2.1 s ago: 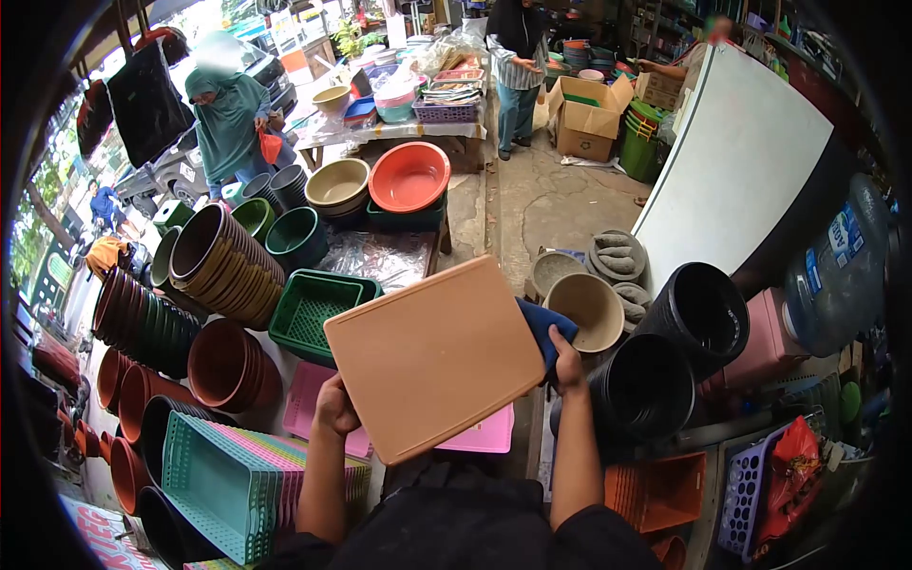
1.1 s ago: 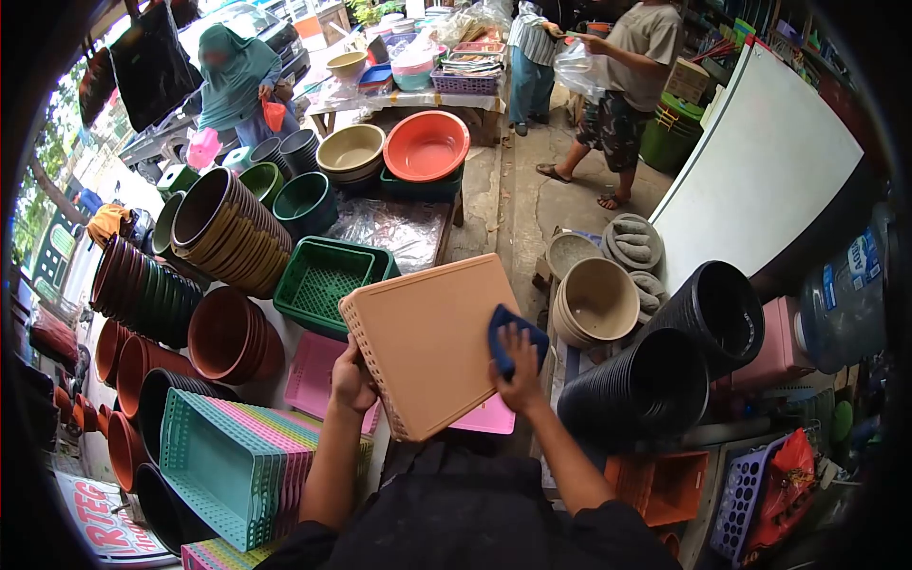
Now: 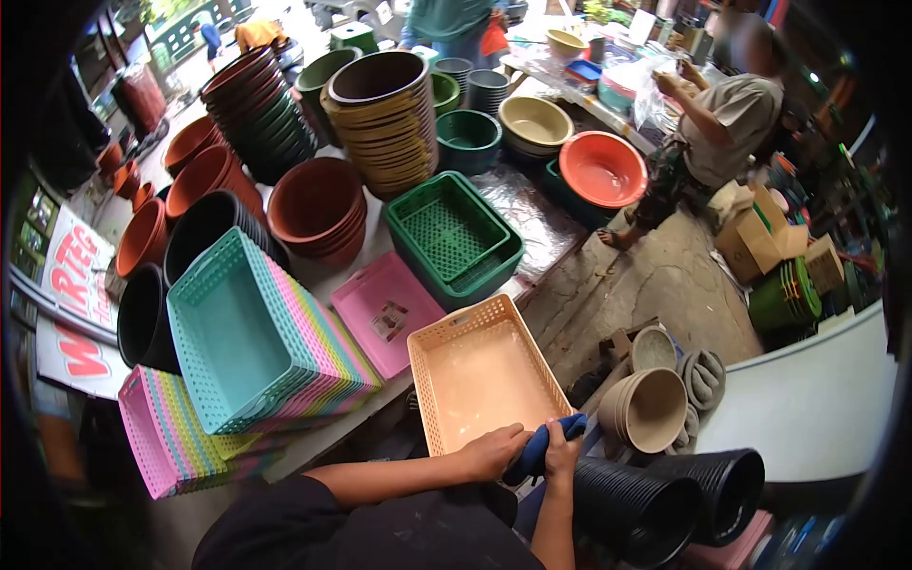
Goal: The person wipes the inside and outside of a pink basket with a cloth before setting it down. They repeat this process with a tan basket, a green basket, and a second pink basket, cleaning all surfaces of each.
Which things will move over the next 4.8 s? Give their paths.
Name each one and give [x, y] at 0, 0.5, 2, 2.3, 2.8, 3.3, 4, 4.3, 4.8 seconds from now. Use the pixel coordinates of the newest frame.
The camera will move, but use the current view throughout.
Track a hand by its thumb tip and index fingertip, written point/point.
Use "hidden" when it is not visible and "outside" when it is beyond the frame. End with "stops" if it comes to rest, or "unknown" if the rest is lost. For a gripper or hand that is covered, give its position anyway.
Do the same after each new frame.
tan plastic basket: [484, 378] [438, 370] [390, 310] [390, 313] stops
blue cleaning cloth: [544, 445] [507, 424] [433, 365] [433, 366] [438, 371] [490, 425] [510, 436] stops
pink plastic basket: [540, 476] [540, 476] [540, 476] [540, 476] [540, 476] [540, 476] [531, 369] [527, 374] [523, 379]
left hand: [516, 459]/[533, 437] [458, 445]/[480, 425] [415, 367]/[420, 347] [413, 375]/[418, 350] [422, 391]/[425, 364] [449, 410]/[451, 400] [460, 381]/[461, 370] [482, 407]/[489, 399] [476, 414]/[486, 401]
right hand: [552, 422]/[567, 411] [514, 399]/[519, 386] [430, 351]/[438, 350] [431, 347]/[437, 350] [434, 353]/[439, 354] [491, 426]/[497, 423] [519, 436]/[526, 441] stops

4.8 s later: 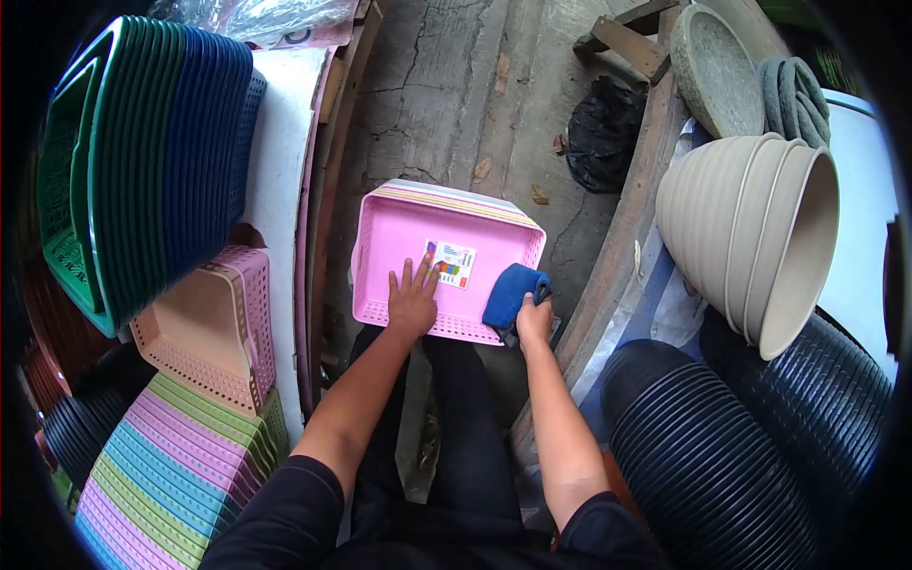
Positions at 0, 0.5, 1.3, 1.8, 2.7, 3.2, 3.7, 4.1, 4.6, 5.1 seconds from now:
blue cleaning cloth: [514, 296] [514, 296] [543, 338] outside hidden hidden hidden hidden hidden hidden
pink plastic basket: [447, 268] [447, 267] [430, 338] outside hidden hidden hidden hidden hidden hidden
left hand: [431, 302]/[433, 266] [366, 278]/[347, 259] [316, 367]/[307, 324] unknown
right hand: [528, 293]/[540, 291] [526, 296]/[536, 290] [558, 343]/[581, 325] unknown

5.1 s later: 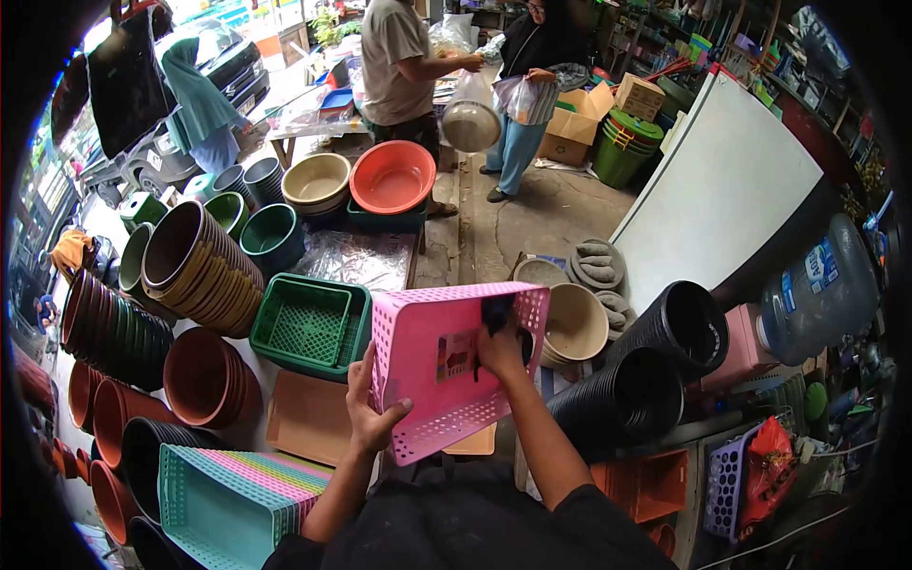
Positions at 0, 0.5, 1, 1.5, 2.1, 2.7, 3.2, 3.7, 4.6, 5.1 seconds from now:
blue cleaning cloth: [504, 328] [466, 323] [471, 379] [394, 408] [431, 329] [411, 377] [574, 316] [436, 387] [410, 387] [433, 328]
pink plastic basket: [457, 366] [431, 331] [426, 338] [432, 343] [423, 323] [439, 312] [431, 323] [466, 314] [439, 305] [473, 351]
left hand: [406, 405]/[368, 343] [359, 376]/[343, 325] [353, 369]/[329, 310] [365, 375]/[341, 328] [353, 363]/[333, 317] [370, 361]/[339, 309] [438, 385]/[443, 356] [411, 356]/[370, 317] [387, 351]/[350, 315] [401, 374]/[383, 341]
right hand: [476, 328]/[506, 307] [457, 366]/[450, 315] [471, 399]/[475, 385] [412, 405]/[397, 402] [436, 379]/[405, 333] [409, 419]/[386, 396] [557, 337]/[556, 320] [426, 419]/[417, 378] [392, 393]/[384, 388] [456, 329]/[432, 312]

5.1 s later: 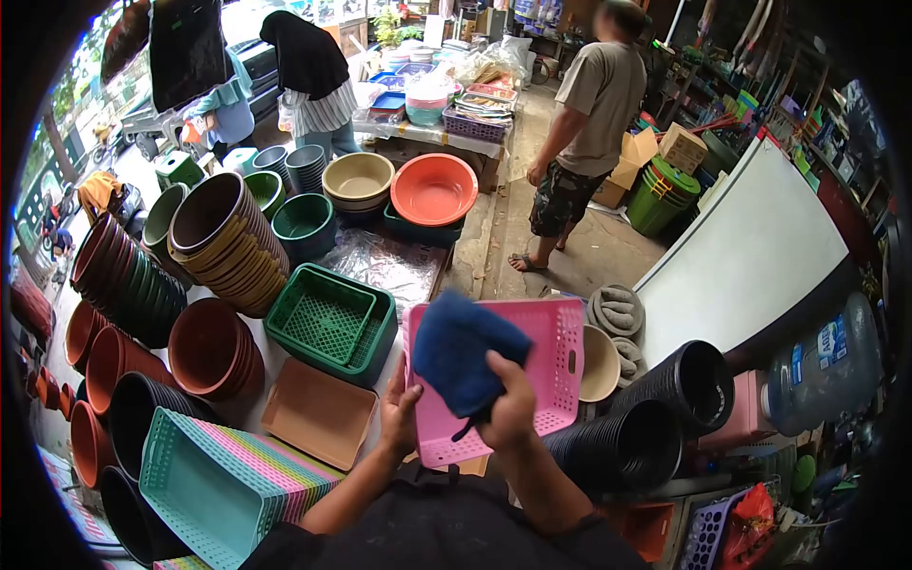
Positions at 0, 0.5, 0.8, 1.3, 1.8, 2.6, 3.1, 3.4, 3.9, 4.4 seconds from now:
blue cleaning cloth: [467, 352] [476, 337] [541, 311] [489, 414] [516, 395] [559, 353] [484, 359] [465, 384] [494, 417] [609, 393]
pink plastic basket: [496, 379] [494, 394] [465, 381] [438, 369] [461, 385] [468, 402] [496, 395] [485, 389] [458, 350] [497, 367]
left hand: [422, 389]/[409, 353] [415, 392]/[407, 357] [380, 391]/[375, 349] [352, 375]/[350, 351] [435, 435]/[412, 411] [371, 388]/[377, 410] [410, 359]/[433, 370] [404, 337]/[446, 348] [397, 330]/[427, 324] [392, 347]/[425, 344]
right hand: [490, 357]/[468, 336] [477, 372]/[457, 331] [522, 353]/[523, 318] [483, 449]/[472, 428] [515, 415]/[498, 395] [540, 377]/[551, 338] [451, 395]/[461, 341] [427, 430]/[434, 379] [450, 452]/[474, 413] [608, 392]/[596, 375]

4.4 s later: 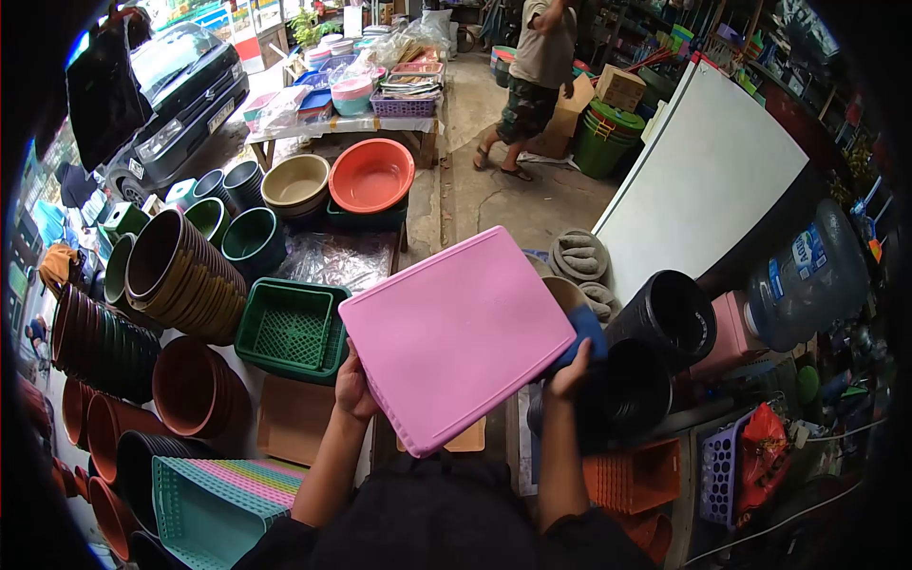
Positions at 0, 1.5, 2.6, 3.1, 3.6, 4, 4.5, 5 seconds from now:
blue cleaning cloth: [580, 341] [422, 397] [402, 412] [420, 409] [394, 405] [412, 403] [423, 398] [439, 366]
pink plastic basket: [456, 338] [400, 343] [269, 416] [280, 422] [287, 425] [295, 422] [296, 421] [304, 421]
left hand: [348, 341]/[379, 329] [333, 328]/[358, 322] [346, 415]/[338, 397] [347, 415]/[341, 407] [352, 425]/[346, 415] [358, 423]/[353, 414] [365, 417]/[353, 414] [434, 379]/[431, 361]
right hand: [578, 340]/[563, 325] [424, 427]/[411, 392] [409, 383]/[391, 396] [430, 381]/[413, 394] [400, 379]/[390, 393] [417, 378]/[409, 391] [428, 374]/[419, 388] [434, 365]/[428, 360]

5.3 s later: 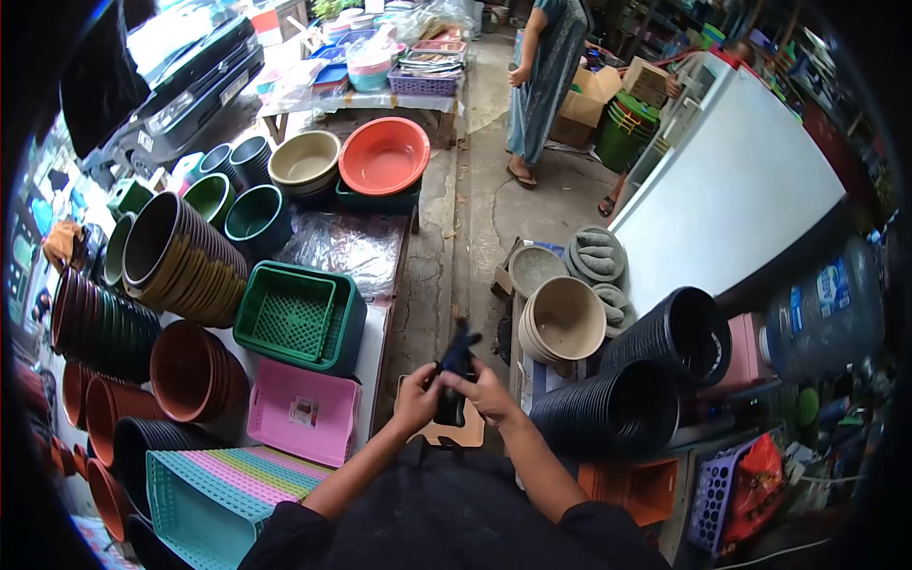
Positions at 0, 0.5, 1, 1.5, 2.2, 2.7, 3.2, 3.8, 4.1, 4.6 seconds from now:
blue cleaning cloth: [455, 372] [463, 359] [456, 418] [446, 394] [450, 336] [454, 376] [483, 329] [489, 312] [492, 336] [420, 348]
left hand: [451, 384]/[450, 368] [390, 363]/[386, 355] [443, 403]/[438, 370] [428, 399]/[426, 386] [427, 333]/[443, 330] [436, 338]/[454, 326] [457, 346]/[453, 340] [430, 330]/[428, 322] [459, 371]/[461, 348] [415, 336]/[431, 319]
right hand: [455, 367]/[450, 361] [519, 348]/[524, 362] [460, 402]/[459, 395] [462, 392]/[471, 385] [457, 356]/[454, 337] [458, 344]/[466, 335] [484, 309]/[486, 292] [533, 260]/[535, 229] [522, 255]/[526, 244] [371, 403]/[372, 384]

